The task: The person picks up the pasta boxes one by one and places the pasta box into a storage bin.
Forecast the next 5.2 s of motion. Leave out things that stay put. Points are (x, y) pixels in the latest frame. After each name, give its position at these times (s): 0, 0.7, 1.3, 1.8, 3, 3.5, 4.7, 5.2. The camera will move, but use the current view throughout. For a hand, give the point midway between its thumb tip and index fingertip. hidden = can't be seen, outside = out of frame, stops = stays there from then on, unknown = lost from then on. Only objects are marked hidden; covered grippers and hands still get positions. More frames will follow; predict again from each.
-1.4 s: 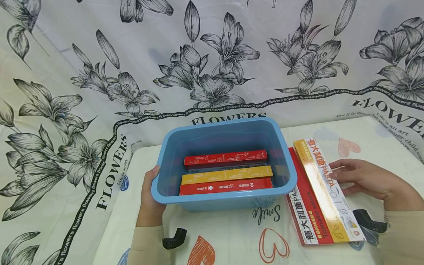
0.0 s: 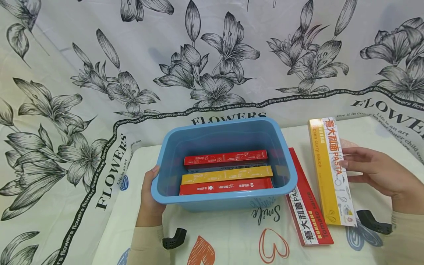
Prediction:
yellow pasta box: (332, 172) (332, 164) (332, 157) (331, 152) (330, 149) (333, 145) (324, 131) (314, 125)
right hand: (336, 160) (338, 152) (340, 147) (343, 144) (343, 143) (346, 140) (338, 127) (329, 123)

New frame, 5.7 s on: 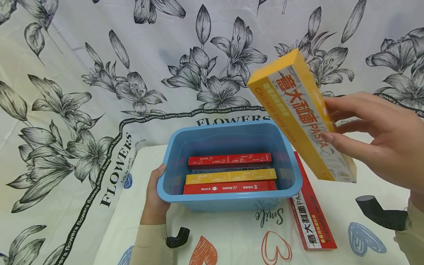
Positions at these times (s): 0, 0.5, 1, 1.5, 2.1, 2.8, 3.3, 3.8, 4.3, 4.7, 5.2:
yellow pasta box: (303, 119) (280, 108) (258, 113) (234, 118) (219, 133) (218, 149) (225, 163) (226, 171) (227, 177) stops
right hand: (319, 121) (298, 111) unknown

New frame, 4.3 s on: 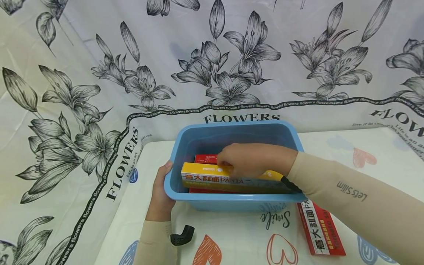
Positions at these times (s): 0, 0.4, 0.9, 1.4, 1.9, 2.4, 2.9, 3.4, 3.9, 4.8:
right hand: (220, 176) (218, 177) (216, 174) (215, 165) (225, 149) (244, 128) (271, 114) (300, 121) (316, 131) (315, 154)

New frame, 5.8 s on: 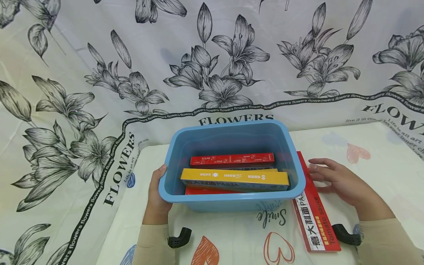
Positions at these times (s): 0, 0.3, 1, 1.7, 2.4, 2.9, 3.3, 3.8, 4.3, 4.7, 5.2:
red pasta box: (309, 201) (310, 201) (304, 204) (300, 204) (300, 204) (301, 201) (304, 195) (309, 189) (313, 183) (316, 178) (320, 171)
right hand: (306, 165) (310, 169) (307, 175) (300, 177) (298, 181) (299, 179) (302, 175) (309, 171) (316, 164) (319, 159) (326, 153)

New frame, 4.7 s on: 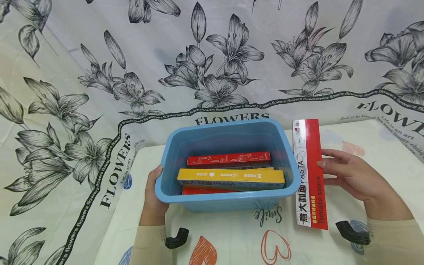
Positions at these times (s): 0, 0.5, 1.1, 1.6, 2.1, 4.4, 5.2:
red pasta box: (310, 175) (314, 168) (321, 158) (324, 147) (322, 130) (223, 113) (215, 139)
right hand: (314, 156) (321, 151) (332, 142) (335, 134) (336, 121) (246, 115) (210, 135)

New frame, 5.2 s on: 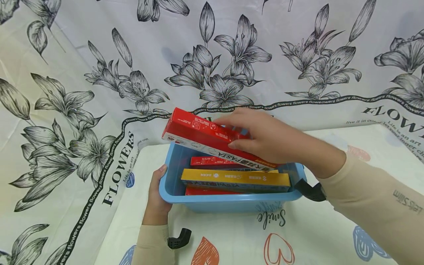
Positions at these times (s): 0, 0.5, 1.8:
red pasta box: (221, 140) (228, 148) (231, 159)
right hand: (217, 136) (214, 141) (214, 151)

